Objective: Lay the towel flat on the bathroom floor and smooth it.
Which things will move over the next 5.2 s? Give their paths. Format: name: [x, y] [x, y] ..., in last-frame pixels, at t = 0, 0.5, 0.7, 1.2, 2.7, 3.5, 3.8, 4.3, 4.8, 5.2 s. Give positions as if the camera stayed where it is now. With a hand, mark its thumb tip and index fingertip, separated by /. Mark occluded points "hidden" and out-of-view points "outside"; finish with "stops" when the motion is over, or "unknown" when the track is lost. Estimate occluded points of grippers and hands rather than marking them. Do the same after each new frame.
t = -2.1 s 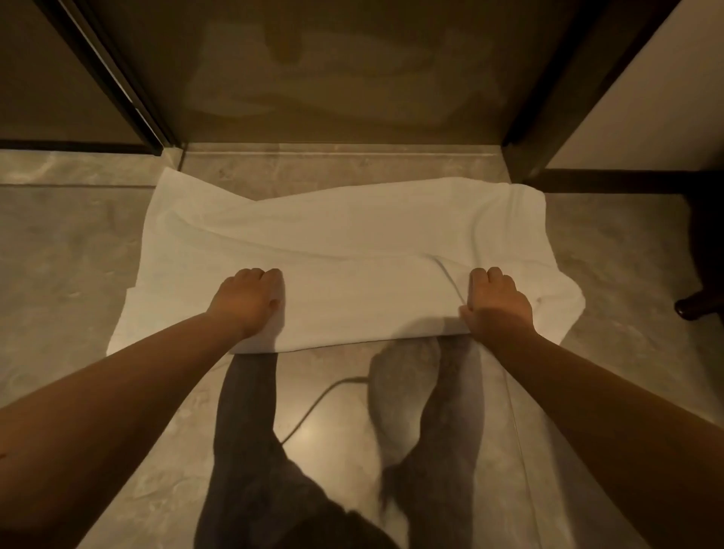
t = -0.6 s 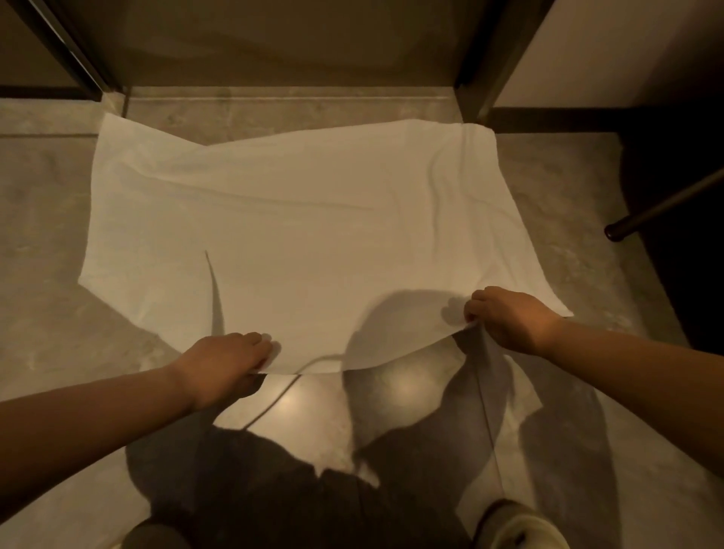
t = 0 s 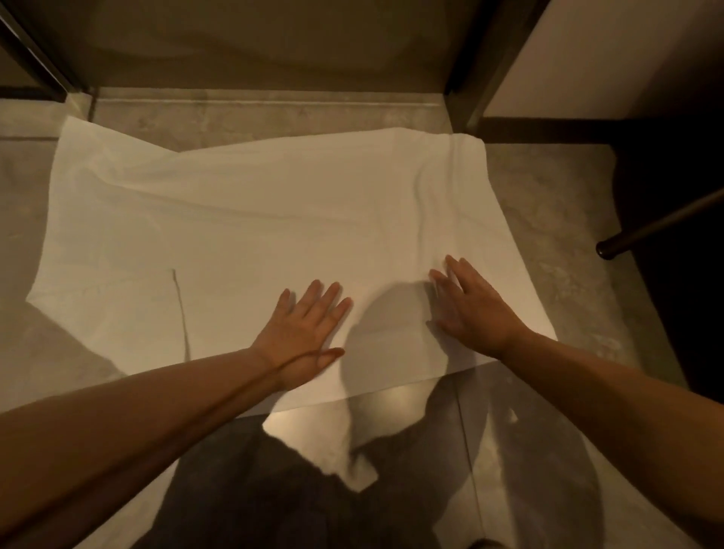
white towel: [296, 267] [289, 264] [288, 272] [290, 282] [304, 280] [331, 279] [325, 282] [326, 286] [310, 284] [274, 291]
left hand: [344, 347]/[346, 294] [387, 323]/[371, 272] [386, 342]/[373, 288] [392, 318]/[378, 273] [403, 300]/[388, 254] [195, 330]/[210, 292] [154, 318]/[175, 297] [142, 317]/[157, 304] [118, 325]/[125, 302] [11, 438]/[37, 420]
right hand: [433, 322]/[437, 272] [438, 320]/[457, 267] [440, 338]/[461, 286] [437, 309]/[459, 259] [434, 264]/[455, 228] [254, 308]/[251, 266] [189, 343]/[205, 319] [190, 344]/[197, 343] [174, 345]/[179, 348] [111, 411]/[114, 408]

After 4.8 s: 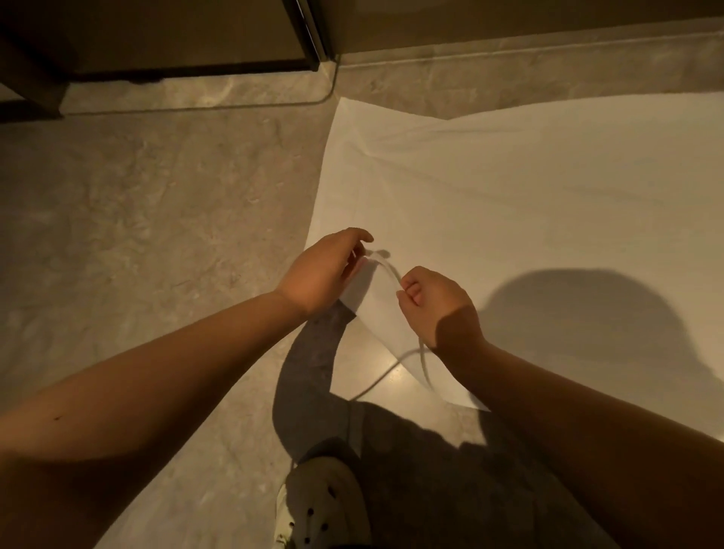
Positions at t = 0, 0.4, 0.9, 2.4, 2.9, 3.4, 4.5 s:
white towel: [571, 247] [550, 246] [532, 242] [527, 249] [511, 243] stops
left hand: [365, 261]/[370, 242] [301, 335]/[310, 327] [284, 370]/[285, 362] [381, 150]/[374, 121] [371, 127]/[375, 120] [360, 111]/[362, 102] [399, 170]/[389, 138]
right hand: [401, 289]/[404, 293] [356, 334]/[357, 332] [373, 346]/[369, 334] [440, 206]/[466, 167] [435, 212]/[460, 173] [435, 213]/[460, 173] [547, 230]/[589, 205]

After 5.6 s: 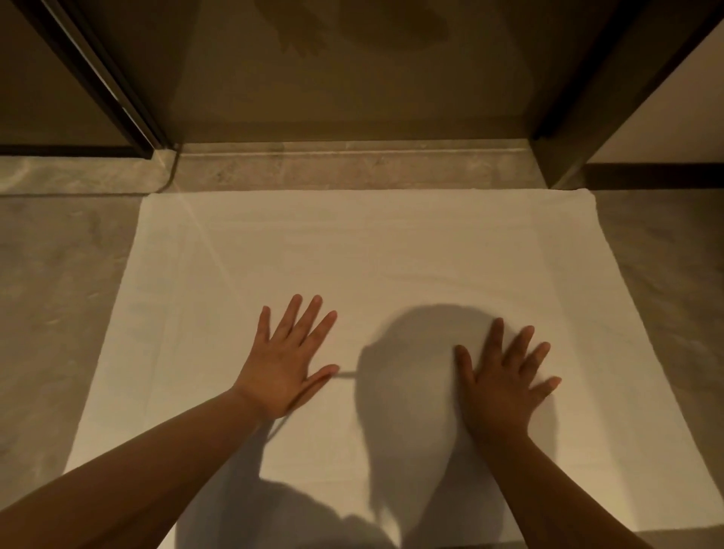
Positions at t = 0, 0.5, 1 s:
left hand: [334, 363]/[328, 313] [332, 367]/[327, 316] [338, 383]/[338, 330]
right hand: [462, 349]/[502, 322] [461, 353]/[503, 325] [440, 362]/[469, 323]

